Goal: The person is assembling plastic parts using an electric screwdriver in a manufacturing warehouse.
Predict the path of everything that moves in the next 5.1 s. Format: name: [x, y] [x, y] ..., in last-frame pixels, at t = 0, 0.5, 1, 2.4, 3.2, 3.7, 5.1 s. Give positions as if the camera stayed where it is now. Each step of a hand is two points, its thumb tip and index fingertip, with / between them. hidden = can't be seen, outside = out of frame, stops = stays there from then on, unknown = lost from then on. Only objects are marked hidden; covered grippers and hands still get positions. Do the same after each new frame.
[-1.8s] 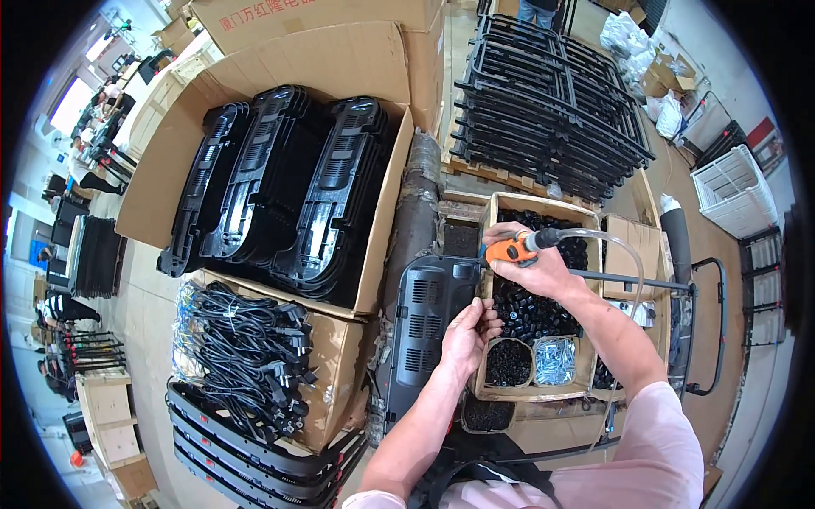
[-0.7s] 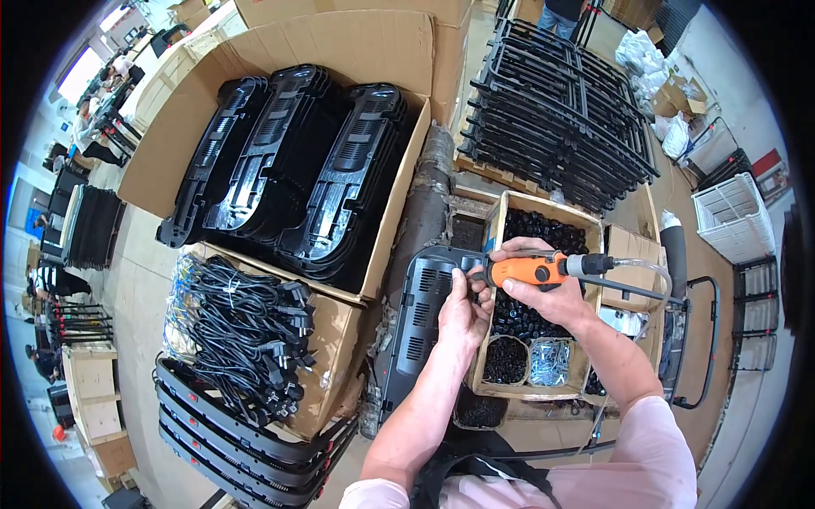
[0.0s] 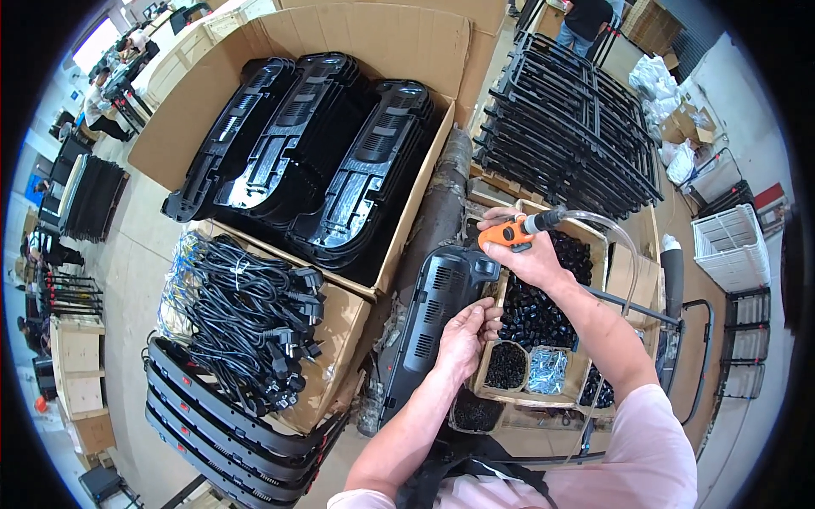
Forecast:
orange power screwdriver: [512, 233] [504, 231] [524, 257] [453, 250] [469, 277] [626, 408] [599, 359]
left hand: [480, 306]/[491, 302] [463, 294]/[475, 294] [441, 284]/[454, 284] [469, 349]/[481, 347] [439, 391]/[453, 389] [485, 406]/[488, 408] [519, 286]/[508, 279]
right hand: [488, 247]/[488, 219] [481, 250]/[479, 230] [496, 276]/[494, 236] [431, 276]/[428, 251] [443, 296]/[447, 258] [604, 410]/[624, 379] [585, 356]/[593, 338]

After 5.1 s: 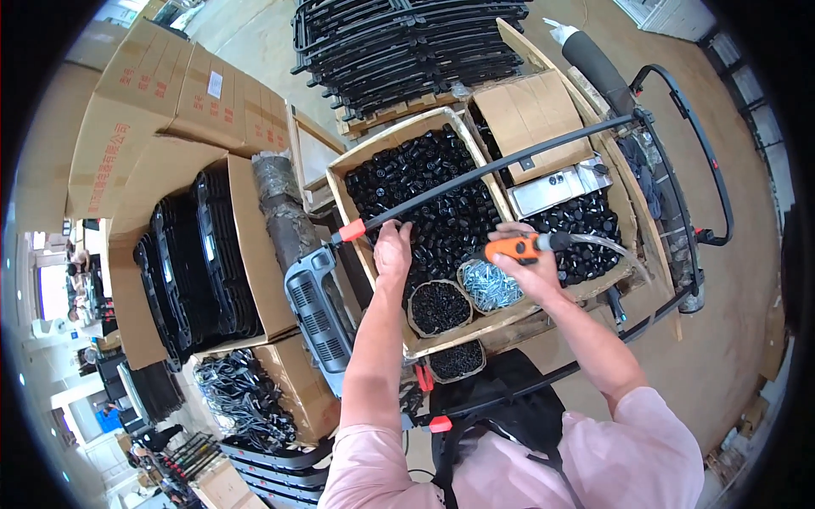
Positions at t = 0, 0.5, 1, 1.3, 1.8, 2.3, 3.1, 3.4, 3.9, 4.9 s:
orange power screwdriver: [518, 248] [476, 227] stops
small black plastic caps: hidden [420, 305] [430, 349] [428, 353] [424, 348] [417, 356] [386, 373] hidden hidden hidden
left hand: [402, 225]/[392, 225] [404, 288]/[425, 283] [417, 335]/[435, 331] [416, 337]/[434, 331] [413, 343]/[426, 344] [414, 350]/[426, 353] [383, 369]/[398, 370] [361, 425]/[366, 413] [326, 418]/[331, 408] [334, 368]/[350, 363]
right hand: [492, 259]/[496, 228] [486, 265]/[487, 250] [504, 267]/[503, 262] [480, 278]/[478, 279] [435, 342]/[430, 338] [420, 354]/[416, 349] [388, 383]/[380, 374] [353, 400]/[341, 394] [350, 397]/[339, 393] [334, 377]/[329, 371]

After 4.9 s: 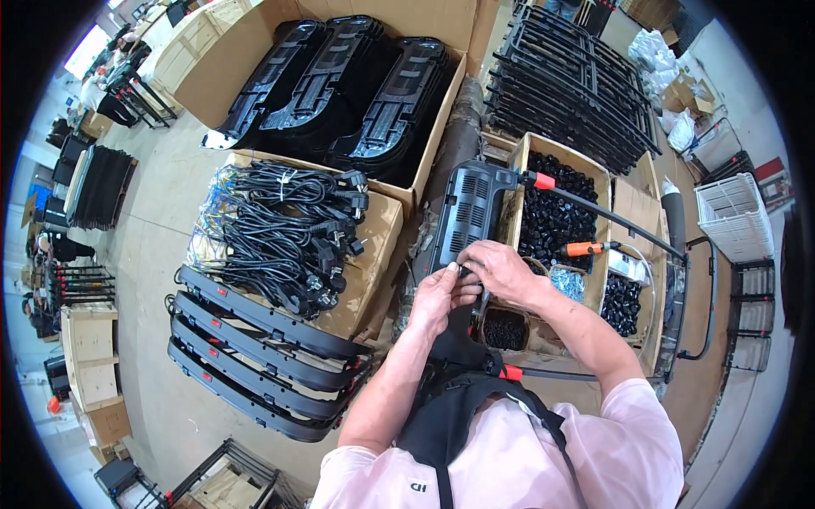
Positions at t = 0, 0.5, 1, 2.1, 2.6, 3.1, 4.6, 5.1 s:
orange power screwdriver: [585, 248] [585, 248] [585, 248] [585, 248] [585, 248] [583, 248] [589, 243] [536, 199]
handful of small black screws: hidden hidden hidden hidden hidden [532, 283] [507, 248] hidden
left hand: [453, 264]/[466, 270] [453, 246]/[472, 251] [475, 274]/[486, 278] [518, 264]/[521, 270] [508, 258]/[521, 266] [533, 266]/[540, 273] [501, 233]/[511, 235] [499, 245]/[509, 243]
right hand: [469, 267]/[466, 259] [461, 212]/[460, 198] [451, 207]/[443, 191] [509, 295]/[510, 296] [531, 280]/[527, 271] [571, 245]/[575, 247] [566, 250]/[573, 225] [512, 206]/[522, 181]

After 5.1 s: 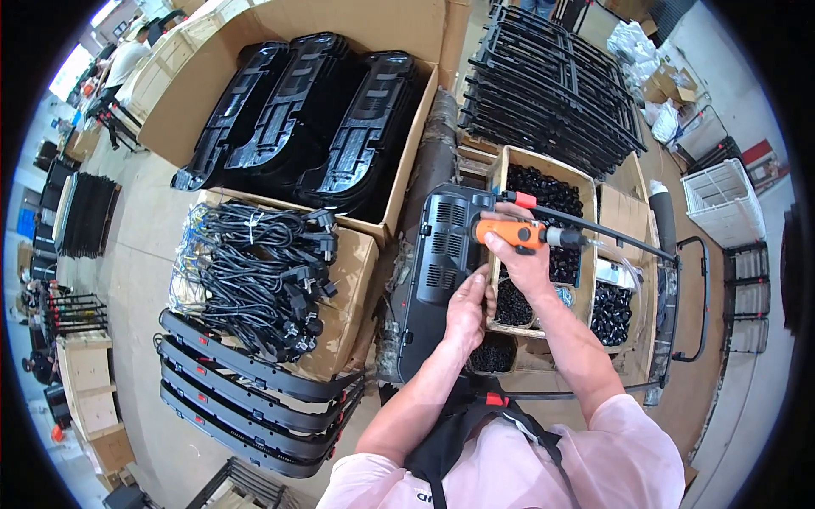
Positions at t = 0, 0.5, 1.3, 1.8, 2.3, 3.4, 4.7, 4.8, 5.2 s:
orange power screwdriver: [514, 233] [480, 209] [451, 188] [491, 230] [494, 236] [456, 217] [469, 332] [464, 331] [444, 330]
left hand: [479, 274]/[490, 270] [466, 285]/[477, 283] [436, 259]/[450, 256] [421, 250]/[435, 246] [426, 252]/[443, 245] [463, 320]/[475, 319] [432, 335]/[446, 324] [436, 338]/[450, 328] [436, 344]/[449, 340]
right hand: [489, 238]/[500, 209] [456, 218]/[466, 190] [434, 212]/[436, 189] [466, 243]/[471, 209] [472, 247]/[477, 213] [439, 235]/[441, 208] [453, 340]/[453, 303] [448, 338]/[447, 302] [431, 340]/[427, 308]

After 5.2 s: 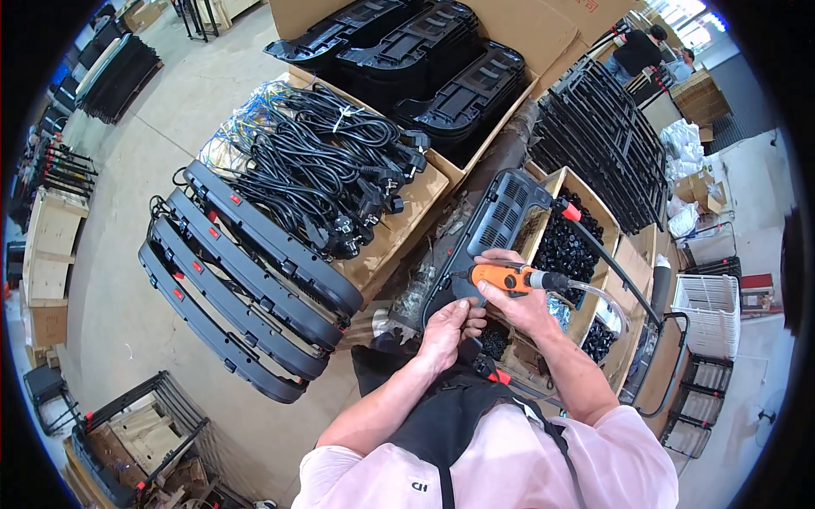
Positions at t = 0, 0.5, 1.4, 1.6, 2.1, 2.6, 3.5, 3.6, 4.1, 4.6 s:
orange power screwdriver: [506, 277] [499, 277] [526, 312] [513, 311] [491, 307] [502, 309] [538, 413] [525, 392] [517, 362] [517, 362]
black tube frame with vented plastic console: [484, 248] [484, 248] [484, 248] [484, 248] [484, 248] [484, 248] [484, 248] [484, 248] [484, 248] [456, 249]
left hand: [464, 303]/[475, 304] [456, 301]/[467, 303] [445, 296]/[457, 295] [443, 295]/[457, 292] [448, 300]/[460, 295] [471, 309]/[485, 305] [510, 367]/[488, 364] [509, 365]/[485, 364] [505, 359]/[484, 359] [534, 385]/[527, 383]
right hand: [482, 286]/[486, 257] [478, 289]/[484, 257] [502, 320]/[511, 286] [488, 319]/[497, 285] [469, 316]/[473, 289] [480, 319]/[488, 290] [530, 403]/[527, 401] [521, 387]/[517, 386] [504, 404]/[497, 408] [593, 239]/[594, 237]

